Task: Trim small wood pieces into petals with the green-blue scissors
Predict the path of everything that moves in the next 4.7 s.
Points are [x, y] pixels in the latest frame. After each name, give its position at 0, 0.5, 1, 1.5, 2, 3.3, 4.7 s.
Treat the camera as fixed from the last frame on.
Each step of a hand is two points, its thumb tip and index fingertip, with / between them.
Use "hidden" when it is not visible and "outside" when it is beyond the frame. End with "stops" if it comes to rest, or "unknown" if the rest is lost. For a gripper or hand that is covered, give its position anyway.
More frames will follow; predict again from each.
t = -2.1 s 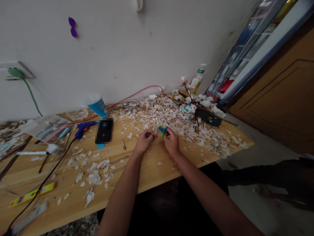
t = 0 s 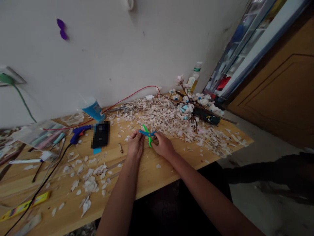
left hand: [141, 131]/[139, 132] [145, 132]/[142, 131] [146, 133]/[143, 130] [146, 132]/[143, 130] [146, 133]/[143, 131] [146, 133]/[144, 132] [146, 132]/[145, 133]

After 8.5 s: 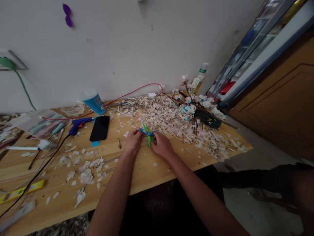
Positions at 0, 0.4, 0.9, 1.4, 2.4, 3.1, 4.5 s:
green-blue scissors: [148, 134] [148, 134] [148, 133] [149, 134] [149, 134] [149, 134] [200, 187]
left hand: [145, 130]/[143, 130] [146, 131]/[145, 131] [145, 129]/[144, 130] [144, 129]/[144, 130] [143, 129]/[143, 129] [143, 130]/[144, 129] [89, 167]/[93, 161]
right hand: [152, 141]/[152, 138] [152, 141]/[151, 138] [152, 141]/[151, 138] [152, 140]/[151, 138] [153, 140]/[152, 138] [153, 140]/[152, 138] [207, 189]/[199, 184]

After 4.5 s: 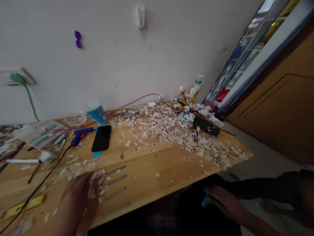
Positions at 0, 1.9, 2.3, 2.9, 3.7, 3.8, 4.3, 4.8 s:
green-blue scissors: [206, 199] hidden hidden [158, 147] [153, 141] stops
small pale wood piece: hidden [154, 122] [147, 134] [146, 138] stops
left hand: [93, 179]/[97, 173] [155, 123]/[153, 123] [149, 134]/[145, 132] [146, 137]/[144, 135] [148, 137]/[145, 136] [148, 136]/[145, 135] [148, 138]/[146, 137] [149, 139]/[146, 139]

